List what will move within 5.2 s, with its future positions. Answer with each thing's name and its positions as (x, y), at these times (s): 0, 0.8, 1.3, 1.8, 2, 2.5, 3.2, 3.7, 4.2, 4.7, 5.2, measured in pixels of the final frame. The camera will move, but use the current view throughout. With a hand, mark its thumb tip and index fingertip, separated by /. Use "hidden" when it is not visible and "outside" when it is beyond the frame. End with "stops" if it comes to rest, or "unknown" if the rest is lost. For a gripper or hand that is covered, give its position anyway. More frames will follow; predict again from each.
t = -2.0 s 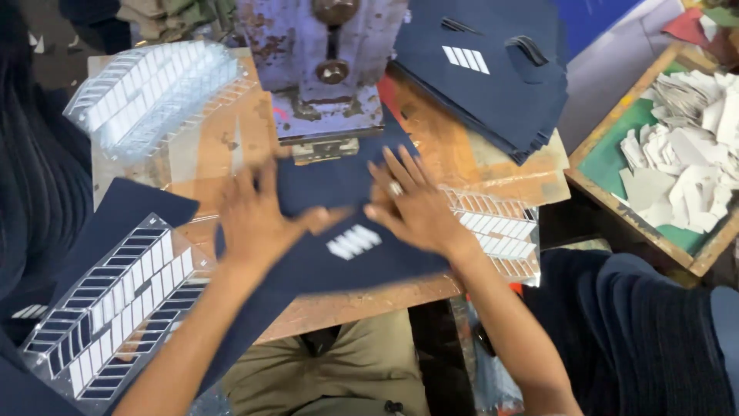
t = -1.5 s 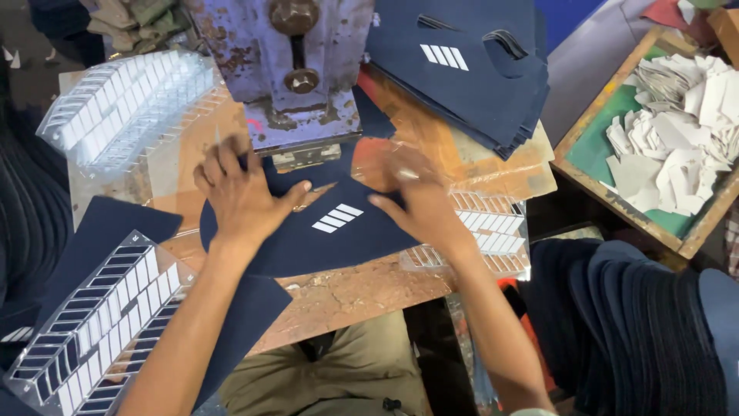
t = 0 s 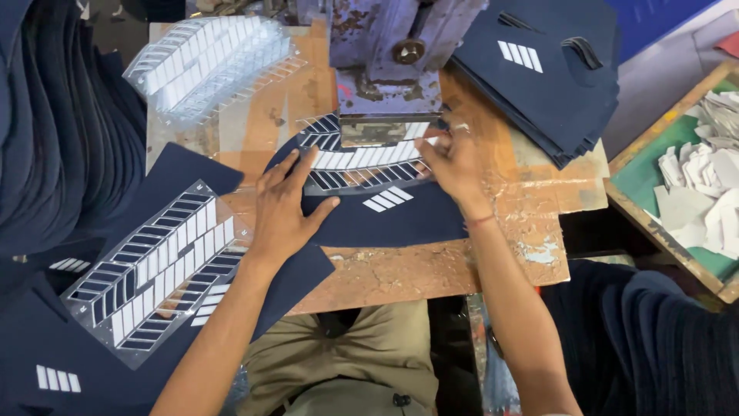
navy fabric shoe upper: (167, 295) (167, 295) (167, 295) (223, 317) (320, 269) (325, 268) outside (103, 355) stops
navy fabric shoe upper: (364, 191) (364, 187) (375, 184) (375, 184) (375, 184) (375, 184) (375, 184) (374, 182) (302, 233) (209, 269) (209, 269)
navy fabric shoe upper: (540, 49) (540, 49) (540, 49) (540, 49) (540, 49) (540, 49) (540, 49) (540, 49) (555, 47) (526, 149) (386, 195)
clear transfer sheet with white stripes: (156, 274) (156, 274) (156, 274) (218, 329) (308, 264) (281, 390) (468, 219) (514, 241) (580, 231) stops
clear transfer sheet with white stripes: (367, 154) (373, 152) (371, 157) (383, 151) (383, 151) (383, 151) (383, 151) (379, 152) (291, 209) (186, 252) (186, 252)
left hand: (337, 199)/(309, 144) (341, 203)/(326, 165) (310, 215)/(291, 166) (176, 330)/(166, 286) (293, 232)/(298, 220) (303, 209)/(299, 214) outside (360, 153)/(310, 87) (274, 214)/(230, 176) (293, 190)/(289, 149) (377, 189)/(334, 123)
right hand: (419, 144)/(433, 117) (421, 139)/(436, 108) (434, 158)/(454, 122) (420, 275)/(436, 220) (369, 244)/(405, 171) (378, 355)/(368, 351) (530, 214)/(527, 210) (564, 231)/(579, 221) (501, 101)/(532, 58) (541, 230)/(532, 199) (425, 188)/(434, 144)

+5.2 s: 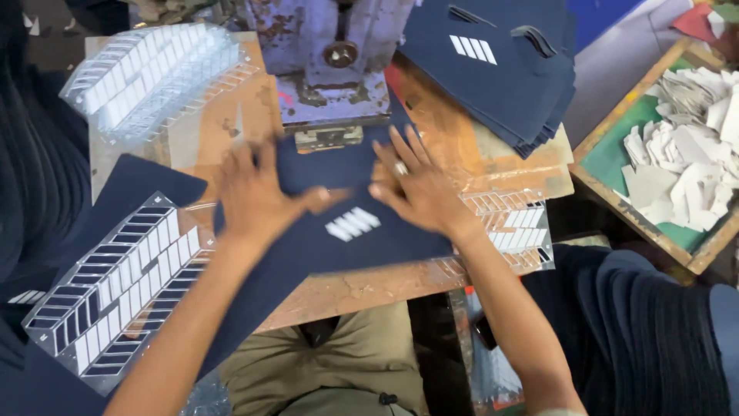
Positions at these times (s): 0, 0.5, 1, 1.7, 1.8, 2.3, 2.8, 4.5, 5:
navy fabric shoe upper: (156, 295) (156, 295) (156, 295) (156, 295) (156, 295) (156, 295) (156, 295) outside outside
navy fabric shoe upper: (333, 206) (331, 189) (334, 190) (331, 185) (337, 189) (334, 189) (338, 189) (357, 165) (343, 187)
clear transfer sheet with white stripes: (494, 235) (494, 235) (499, 280) (292, 159) (294, 166) (291, 165) (297, 164) (312, 156) (305, 165)
clear transfer sheet with white stripes: (121, 289) (121, 289) (121, 289) (121, 289) (121, 289) (121, 289) (121, 289) hidden (460, 231)
left hand: (326, 200)/(272, 138) (323, 172)/(269, 120) (319, 227)/(297, 180) (316, 230)/(291, 190) (311, 222)/(282, 177) (309, 222)/(280, 178) (299, 235)/(274, 183) outside (262, 189)/(179, 136)
right hand: (373, 193)/(378, 148) (413, 196)/(425, 164) (551, 273)/(563, 263) (364, 158)/(364, 138) (367, 160)/(365, 140) (363, 159)/(362, 140) (370, 168)/(372, 159) unknown

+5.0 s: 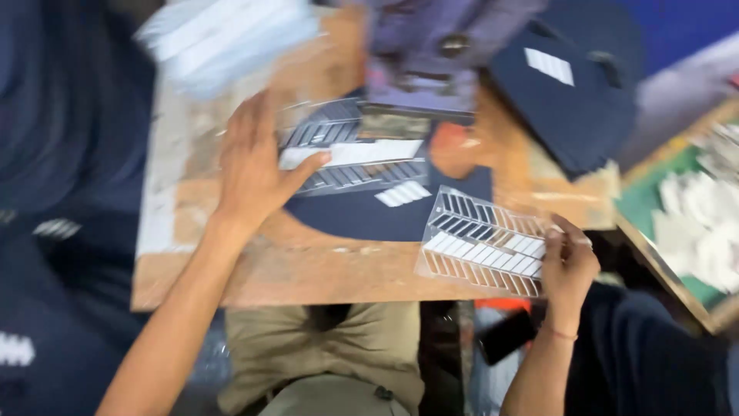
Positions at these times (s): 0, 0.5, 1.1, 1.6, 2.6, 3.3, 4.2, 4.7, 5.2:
navy fabric shoe upper: (381, 179) (349, 195) (222, 252) (201, 260) (201, 260) (201, 260) (201, 260) (201, 260) (180, 274)
navy fabric shoe upper: (568, 64) (579, 69) (584, 73) (415, 196) (383, 180) (385, 177) (380, 177) stops
clear transfer sheet with white stripes: (350, 150) (313, 172) (146, 252) (155, 263) stops
clear transfer sheet with white stripes: (485, 243) (526, 257) (526, 257) (526, 257) (526, 257) (537, 260) (350, 148) (348, 149) (339, 150)
left hand: (321, 158)/(263, 91) (339, 165)/(307, 115) (260, 231)/(223, 167) (309, 169)/(317, 153) (377, 166)/(333, 107) (365, 214)/(362, 165) (364, 207)/(346, 153) (364, 210)/(348, 156) (179, 227)/(156, 172)
right hand: (555, 233)/(556, 222) (513, 117)/(565, 69) (539, 105)/(556, 86) (456, 270)/(443, 258) (435, 175)/(451, 143) (535, 251)/(551, 244) (411, 159)/(419, 138) (413, 158)/(421, 137) (429, 220)/(433, 205)

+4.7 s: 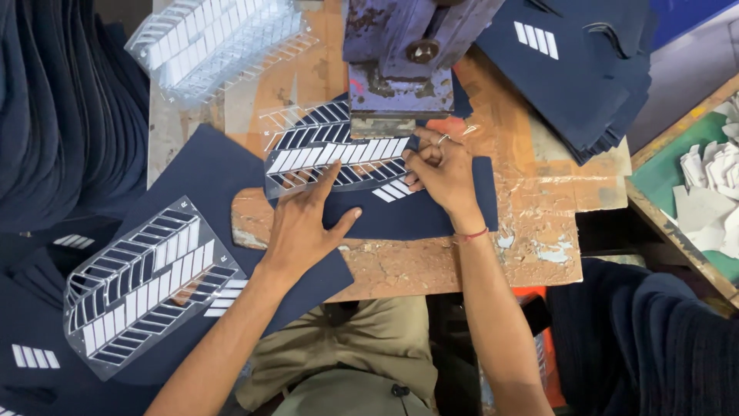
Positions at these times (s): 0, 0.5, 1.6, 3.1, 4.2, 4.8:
navy fabric shoe upper: (191, 285) (175, 291) (186, 331) hidden (70, 324) (70, 324)
navy fabric shoe upper: (372, 179) (370, 176) (370, 176) (379, 182) (208, 266) (208, 266)
navy fabric shoe upper: (558, 37) (558, 37) (558, 37) (558, 37) (387, 234) (375, 173)
clear transfer sheet with white stripes: (148, 289) (147, 284) (469, 260) (535, 233) (550, 235) (550, 235)
clear transfer sheet with white stripes: (338, 150) (330, 152) (330, 152) (353, 157) (170, 271) (170, 271)
left hand: (356, 212)/(336, 159) (173, 244)/(143, 193) (142, 333)/(100, 322) (368, 152)/(319, 81) (321, 179)/(325, 150) (369, 156)/(326, 99)
right hand: (406, 154)/(413, 132) (426, 218)/(429, 202) (456, 223)/(460, 212) (520, 223)/(523, 221) (446, 295)/(427, 267) (419, 162)/(435, 122)

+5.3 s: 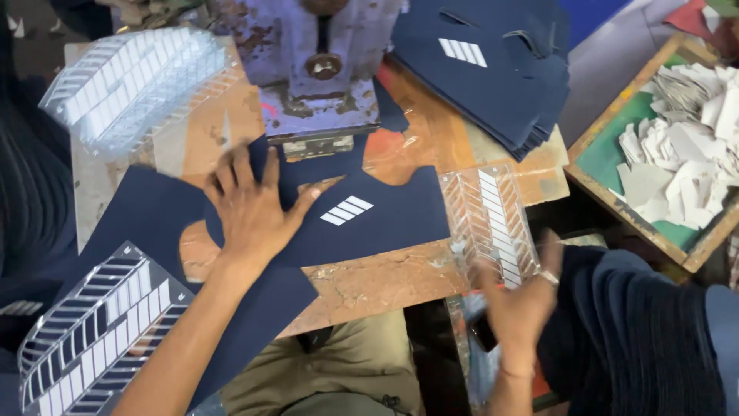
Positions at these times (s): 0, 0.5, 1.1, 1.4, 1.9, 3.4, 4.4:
navy fabric shoe upper: (150, 324) (150, 324) (150, 324) (150, 324) (150, 324) (184, 354) (127, 395)
clear transfer sheet with white stripes: (493, 229) (486, 275) (361, 144) (361, 139) (361, 141) (343, 168) (343, 168)
clear transfer sheet with white stripes: (98, 335) (98, 335) (98, 335) (98, 335) (98, 335) (128, 379) (455, 226)
left hand: (313, 192)/(269, 148) (312, 216)/(292, 173) (316, 224)/(274, 170) (314, 222)/(288, 175) (314, 224)/(293, 177) (137, 331)/(94, 300) outside/(20, 406)
right hand: (473, 260)/(504, 238) (504, 267)/(567, 179) (412, 122)/(417, 99) (412, 115)/(420, 90) (414, 112)/(420, 90) (395, 227)/(395, 208) (480, 196)/(478, 196)

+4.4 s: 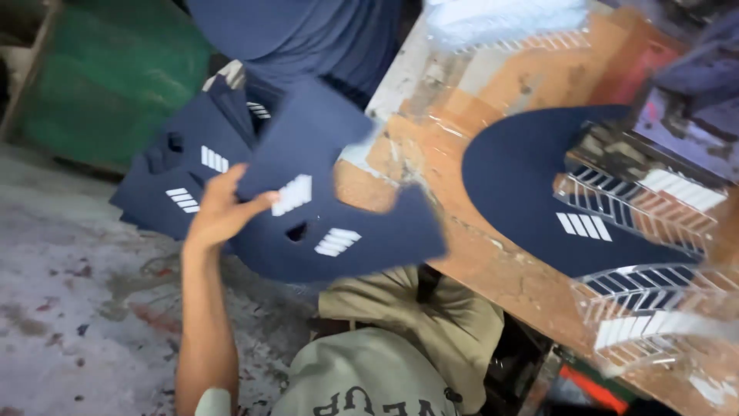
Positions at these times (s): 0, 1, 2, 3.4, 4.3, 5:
navy fabric shoe upper: (309, 220) hidden (343, 178) stops
navy fabric shoe upper: (572, 199) (560, 202) (352, 189) stops
navy fabric shoe upper: outside outside (711, 243) (563, 205) stops
clear transfer sheet with white stripes: (641, 202) (650, 194) (397, 160) stops
clear transfer sheet with white stripes: (652, 324) (705, 356) outside (686, 378) (628, 186) (637, 181)
left hand: (271, 194)/(260, 171) (577, 169)/(572, 93) (509, 142)/(509, 130) (542, 218)/(556, 160) (546, 219)/(560, 153) (547, 215)/(565, 163)
right hand: (708, 321)/(700, 318) (710, 357)/(718, 366) (690, 343)/(692, 306) outside (698, 202)/(708, 198) (710, 198)/(724, 189)

